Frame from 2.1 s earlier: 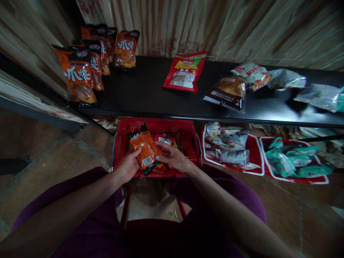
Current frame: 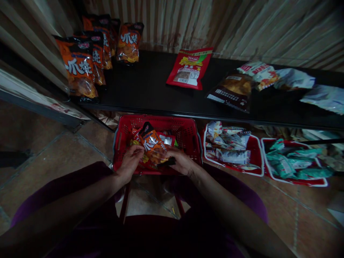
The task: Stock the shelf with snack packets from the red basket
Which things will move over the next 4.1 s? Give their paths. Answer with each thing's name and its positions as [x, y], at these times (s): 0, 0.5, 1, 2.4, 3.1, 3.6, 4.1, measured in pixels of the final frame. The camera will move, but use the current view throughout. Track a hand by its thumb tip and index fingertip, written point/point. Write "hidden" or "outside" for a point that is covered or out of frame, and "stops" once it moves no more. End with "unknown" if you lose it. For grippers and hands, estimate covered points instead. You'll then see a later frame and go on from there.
orange and black snack packet: [154, 145] [153, 142] [161, 127] [150, 94] [130, 89] [147, 27] [127, 36]
left hand: [145, 150]/[143, 149] [148, 156]/[145, 143] [148, 142]/[146, 129] [120, 64]/[127, 66] [115, 65]/[118, 73] [118, 53]/[123, 55] [120, 64]/[117, 53]
right hand: [165, 157]/[159, 151] [159, 156]/[157, 153] [165, 137]/[159, 132] [135, 48]/[139, 59] [127, 88]/[133, 78] [144, 22]/[153, 21] [123, 34]/[132, 33]

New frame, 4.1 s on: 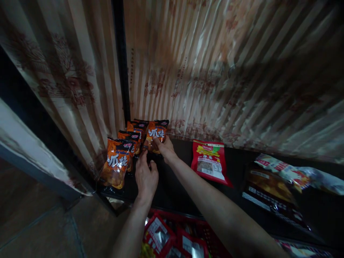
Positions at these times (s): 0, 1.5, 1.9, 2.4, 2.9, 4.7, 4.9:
orange and black snack packet: [156, 137] [155, 142] [157, 141] [157, 142] [158, 143] [156, 146] [155, 145]
left hand: [151, 161]/[148, 150] [150, 165]/[150, 154] [155, 143]/[149, 135] [158, 136]/[148, 133] [157, 136]/[149, 133] [149, 160]/[147, 149] [149, 158]/[147, 147]
right hand: [155, 137]/[159, 134] [157, 143]/[165, 139] [158, 141]/[164, 136] [161, 138]/[164, 136] [162, 139]/[164, 137] [160, 148]/[163, 143] [159, 149]/[162, 142]

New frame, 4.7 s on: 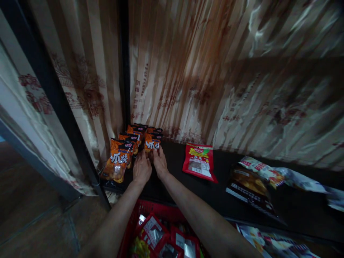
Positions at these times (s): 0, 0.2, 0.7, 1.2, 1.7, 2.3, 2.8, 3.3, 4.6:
left hand: [146, 159]/[145, 149] [146, 157]/[145, 147] [144, 153]/[144, 145] [150, 171]/[156, 164] [174, 254]/[181, 253] outside outside outside [178, 243]/[172, 242]
right hand: [156, 148]/[158, 144] [155, 149]/[158, 144] [154, 148]/[157, 143] [162, 163]/[165, 152] outside outside outside outside [196, 250]/[196, 255]

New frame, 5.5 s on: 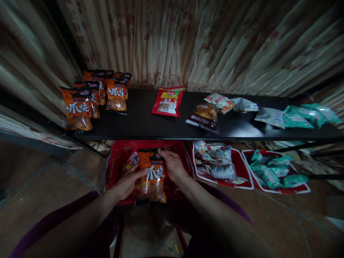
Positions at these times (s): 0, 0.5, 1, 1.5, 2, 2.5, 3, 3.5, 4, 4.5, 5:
orange and black snack packet: [152, 176] [144, 172] [144, 171] [137, 166] [133, 164] [133, 165] [134, 166] [136, 164] stops
left hand: [149, 170]/[150, 162] [141, 165]/[143, 163] [139, 164]/[144, 162] [133, 163]/[136, 160] [129, 162]/[130, 162] [131, 163]/[132, 158] [132, 162]/[133, 158] [133, 161]/[135, 158] [135, 159]/[132, 154] [135, 162]/[130, 157] [127, 157]/[131, 157]
right hand: [158, 150]/[160, 156] [155, 154]/[154, 154] [151, 156]/[151, 156] [146, 167]/[148, 159] [143, 177]/[145, 168] [142, 179]/[147, 163] [142, 181]/[145, 165] [146, 179]/[149, 166] [147, 176]/[150, 167] [146, 178]/[148, 160] [151, 183]/[139, 166]

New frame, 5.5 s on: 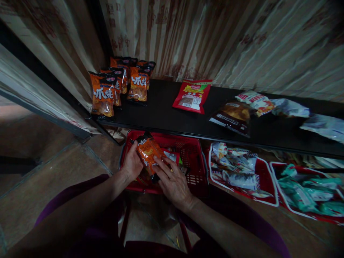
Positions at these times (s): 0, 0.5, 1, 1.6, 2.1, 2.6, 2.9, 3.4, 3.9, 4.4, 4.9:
orange and black snack packet: [152, 156] [151, 158] [147, 159] [156, 170] [158, 171] [160, 173] [161, 173] [163, 173] [157, 166] [156, 162] [156, 161]
left hand: [137, 141]/[148, 142] [137, 141]/[148, 144] [140, 145]/[146, 147] [156, 161]/[159, 159] [158, 163]/[159, 158] [159, 161]/[161, 160] [157, 162]/[162, 162] [159, 175]/[163, 166] [154, 167]/[158, 158] [153, 161]/[157, 156] [153, 158]/[158, 155]
right hand: [163, 176]/[152, 167] [158, 178]/[147, 171] [151, 191]/[139, 183] [167, 155]/[165, 152] [169, 154]/[169, 153] [170, 152]/[169, 152] [171, 150]/[171, 149] [173, 148]/[173, 147] [168, 151]/[168, 148] [164, 159]/[163, 152] [166, 168]/[164, 160]

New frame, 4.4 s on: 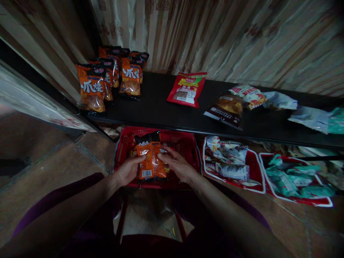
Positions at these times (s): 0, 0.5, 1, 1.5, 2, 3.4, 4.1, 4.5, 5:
orange and black snack packet: [150, 158] [150, 157] [154, 158] [152, 158] [152, 156] [157, 161] [153, 169] stops
left hand: [148, 156]/[152, 151] [148, 153]/[152, 150] [153, 156]/[157, 155] [153, 159]/[152, 152] [148, 154]/[150, 152] [148, 155]/[143, 149] [147, 149]/[146, 146] [147, 146]/[146, 146] [145, 143]/[144, 144]
right hand: [158, 154]/[158, 148] [160, 163]/[159, 156] [162, 168]/[159, 160] [163, 168]/[164, 147] [165, 168]/[155, 153] [161, 169]/[159, 155] [159, 177]/[155, 163] stops

